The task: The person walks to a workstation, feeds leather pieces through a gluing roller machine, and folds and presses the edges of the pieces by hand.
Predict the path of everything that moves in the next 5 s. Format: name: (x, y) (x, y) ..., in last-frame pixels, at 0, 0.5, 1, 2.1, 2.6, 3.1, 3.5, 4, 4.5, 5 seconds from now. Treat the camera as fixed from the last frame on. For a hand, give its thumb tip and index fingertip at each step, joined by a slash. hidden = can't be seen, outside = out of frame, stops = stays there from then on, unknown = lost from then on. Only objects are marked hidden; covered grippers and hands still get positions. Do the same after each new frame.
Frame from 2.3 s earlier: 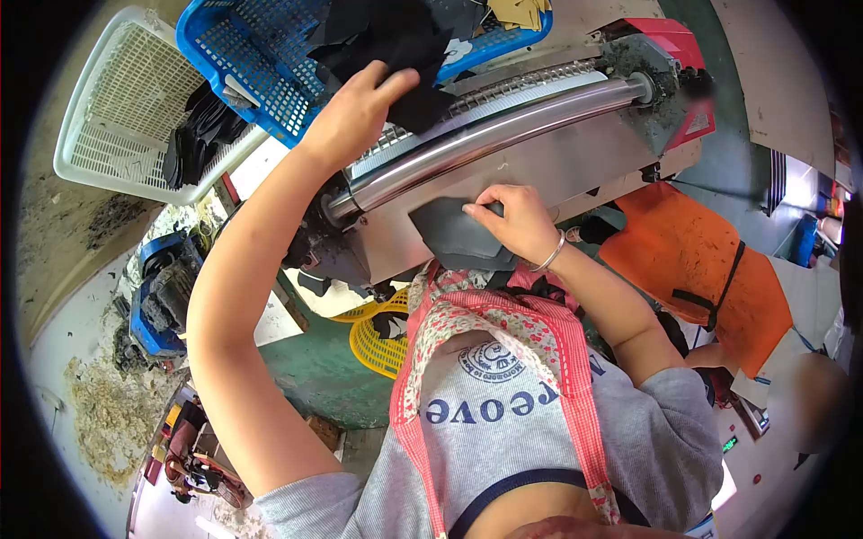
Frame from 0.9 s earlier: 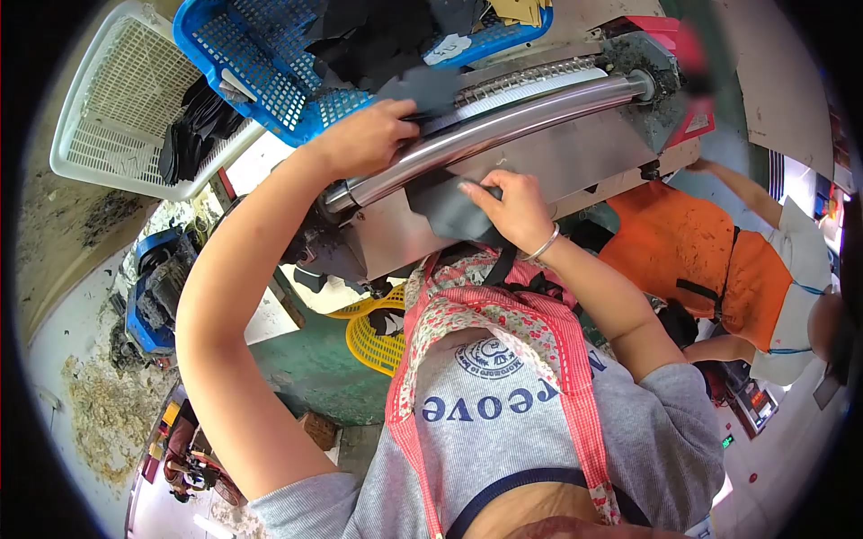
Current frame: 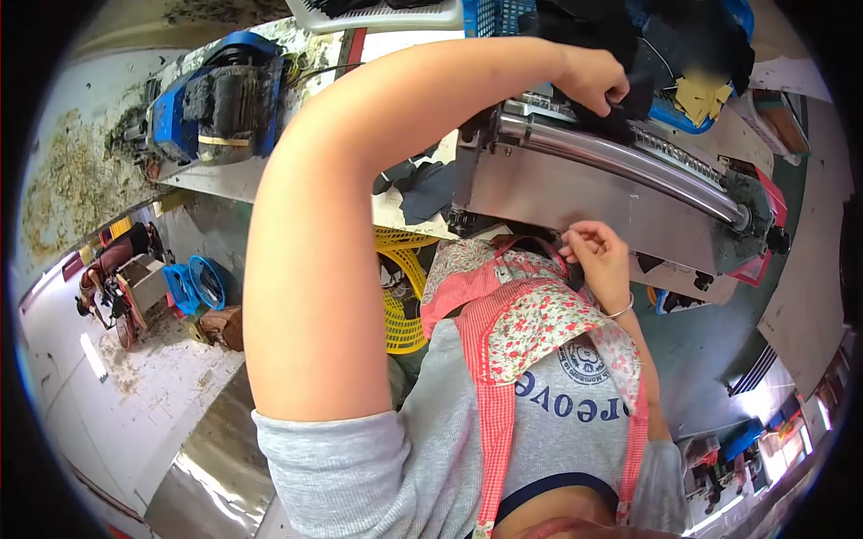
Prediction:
small bunch of black leather pieces: (610, 110) (342, 131) (424, 121) stops
stack of black leather pieces: (429, 189) (429, 189) (424, 190) (485, 298) (491, 311) (494, 314) (492, 312) (495, 308) (472, 305) (502, 308)
left hand: (599, 107)/(602, 94) (350, 152)/(306, 113) (419, 189)/(409, 188) (489, 297)/(493, 290) (491, 307)/(493, 303) (497, 318)/(501, 306) (495, 315)/(497, 306) (503, 312)/(506, 299) (469, 299)/(471, 292) (503, 313)/(509, 305)
right hand: (575, 232)/(575, 227) (531, 269)/(532, 267) (541, 249)/(551, 244) (511, 288)/(509, 281) (520, 295)/(523, 284) (521, 311)/(528, 309) (512, 319)/(513, 310) (522, 304)/(519, 294) (605, 241)/(601, 238) (524, 310)/(525, 299)

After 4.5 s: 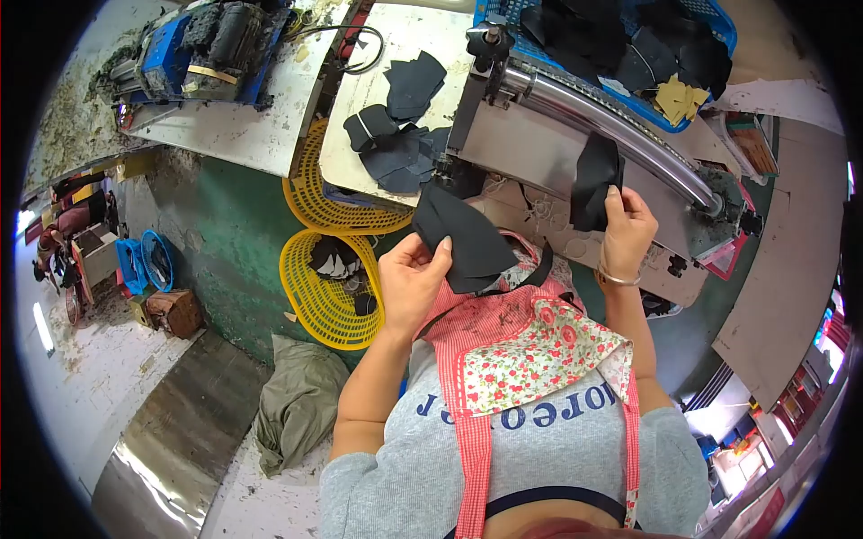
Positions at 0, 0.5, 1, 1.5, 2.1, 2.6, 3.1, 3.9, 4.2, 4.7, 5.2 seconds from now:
stack of black leather pieces: (461, 239) (491, 250) (495, 254) (491, 236) (524, 215) (567, 183) (593, 168) (587, 164) (589, 167) (590, 166) (595, 162)
left hand: (455, 240)/(457, 233) (491, 259)/(497, 253) (492, 260)/(489, 264) (469, 247)/(473, 242) (493, 200)/(487, 213) (618, 95)/(605, 80) (607, 101)/(598, 90) (601, 91)/(615, 97) (602, 89)/(604, 89) (605, 90)/(612, 87) (604, 93)/(607, 93)
right hand: (597, 194)/(592, 192) (514, 258)/(514, 248) (506, 272)/(507, 254) (572, 218)/(567, 221) (558, 207)/(555, 204) (583, 178)/(585, 179) (595, 173)/(599, 171) (593, 171)/(598, 178) (595, 170)/(600, 176) (596, 174)/(602, 176) (602, 165)/(603, 178)

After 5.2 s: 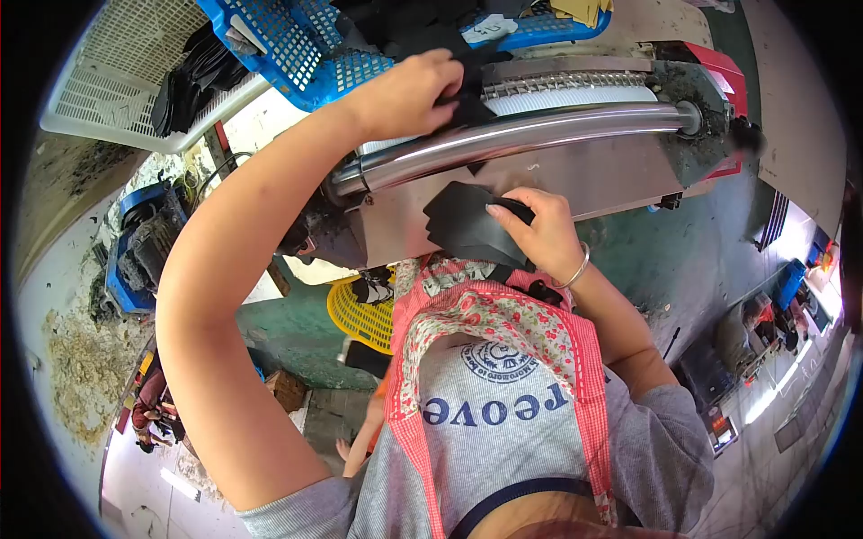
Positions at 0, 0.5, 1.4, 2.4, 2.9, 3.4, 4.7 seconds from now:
stack of black leather pieces: (472, 222) (473, 216) (479, 86) (213, 271) (294, 186) (298, 200) (298, 200)
thick stack of black leather pieces: hidden hidden hidden (383, 261) (383, 261) (394, 250) (453, 339)
left hand: (448, 102)/(456, 93) (446, 93)/(458, 83) (445, 102)/(459, 94) (217, 276)/(194, 267) (318, 204)/(301, 196) (376, 294)/(363, 284) (459, 337)/(463, 324)
right hand: (491, 203)/(506, 203) (490, 204)/(508, 200) (492, 209)/(505, 202) (448, 305)/(455, 303) (407, 260)/(404, 252) (412, 241)/(396, 227) (540, 304)/(536, 298)

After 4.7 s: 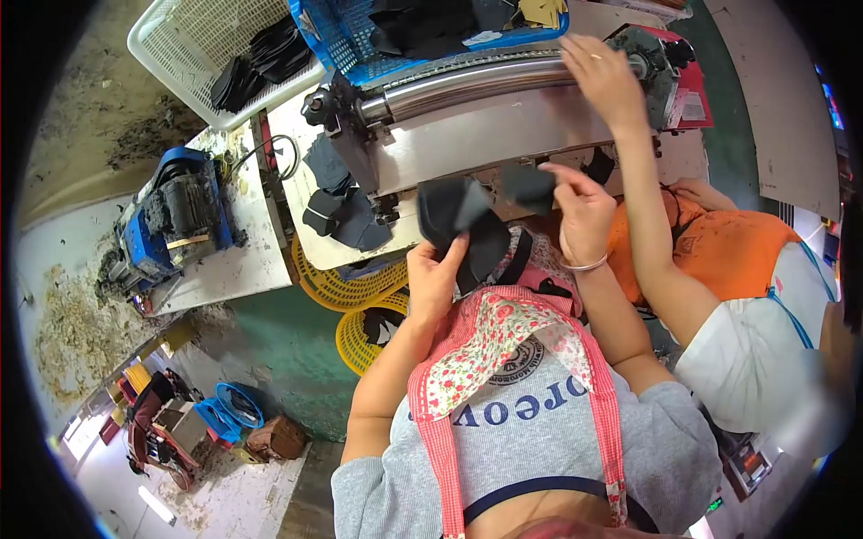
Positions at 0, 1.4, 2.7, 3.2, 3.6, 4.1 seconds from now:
thick stack of black leather pieces: (458, 226) (405, 238) (377, 259) (420, 256) (421, 250) (384, 257)
left hand: (466, 236)/(469, 230) (416, 240)/(415, 231) (391, 248)/(391, 249) (435, 254)/(435, 253) (442, 258)/(440, 248) (406, 252)/(400, 245)
right hand: (542, 195)/(536, 189) (485, 200)/(482, 200) (505, 174)/(504, 172) (454, 262)/(450, 242) (460, 246)/(458, 233) (484, 201)/(484, 200)

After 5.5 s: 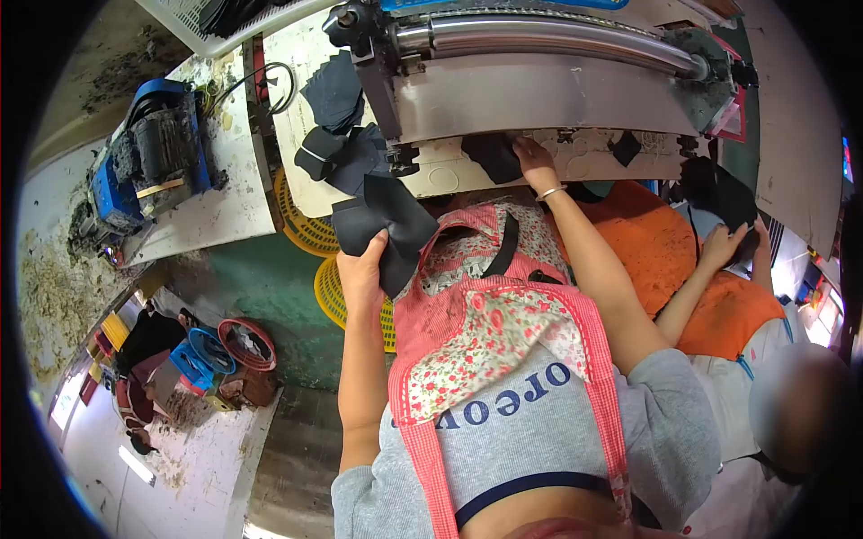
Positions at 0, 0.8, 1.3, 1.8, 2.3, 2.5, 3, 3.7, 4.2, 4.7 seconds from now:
thick stack of black leather pieces: (386, 226) (441, 232) (438, 237) (410, 240) (436, 179) (436, 175) (435, 173) (427, 179) (435, 178) (440, 166)
bunch of black leather cutouts: (494, 156) (501, 153) (501, 153) (501, 153) (501, 153) (501, 153) (500, 151) (498, 154) (494, 157) (507, 168)
left hand: (383, 230)/(376, 219) (452, 233)/(459, 229) (442, 238)/(438, 228) (411, 238)/(406, 228) (429, 177)/(429, 171) (427, 177)/(426, 171) (425, 175)/(429, 172) (399, 186)/(404, 178) (416, 200)/(421, 186) (486, 194)/(496, 160)
right hand: (512, 147)/(519, 139) (465, 249)/(462, 227) (492, 214)/(491, 198) (467, 204)/(464, 189) (470, 201)/(473, 193) (530, 148)/(546, 139) (512, 144)/(537, 122) (512, 173)/(512, 157) (504, 175)/(518, 154) (545, 154)/(559, 146)

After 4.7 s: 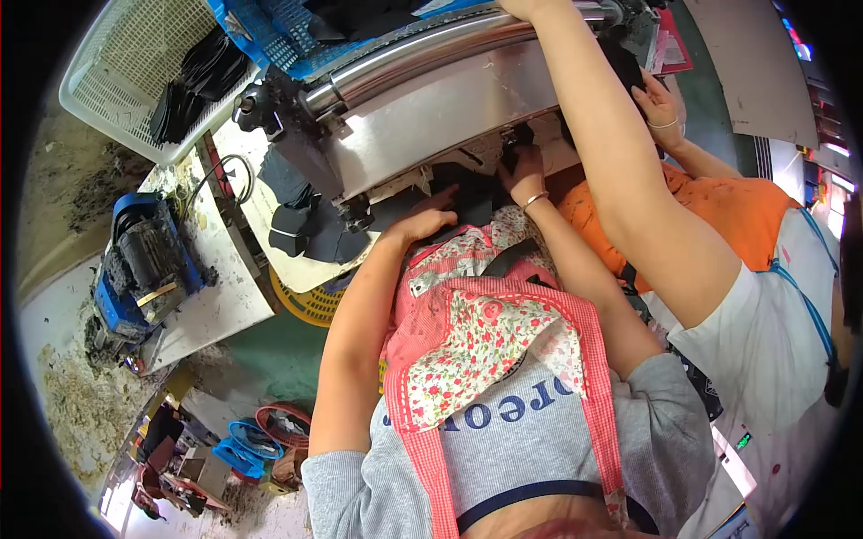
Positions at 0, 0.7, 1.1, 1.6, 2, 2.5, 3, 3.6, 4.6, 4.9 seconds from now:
thick stack of black leather pieces: (402, 209) (405, 209) (428, 203) (443, 186) stops
small black leather piece: (515, 146) (520, 184) (476, 165) hidden hidden hidden hidden hidden hidden hidden
left hand: (453, 222)/(455, 185) (455, 225)/(456, 186) (434, 221)/(433, 195) (432, 183)/(427, 174) (433, 179)/(432, 170) (441, 187)/(437, 176) (441, 190)/(439, 181) (445, 193)/(439, 184) (447, 194)/(442, 184) (449, 193)/(445, 180)
right hand: (502, 163)/(513, 150) (526, 183)/(528, 181) (471, 186)/(479, 175) (466, 178)/(469, 167) (446, 194)/(449, 186) (451, 191)/(453, 183) (445, 196)/(450, 180) (450, 199)/(453, 186) (455, 196)/(459, 185) (461, 192)/(463, 182)

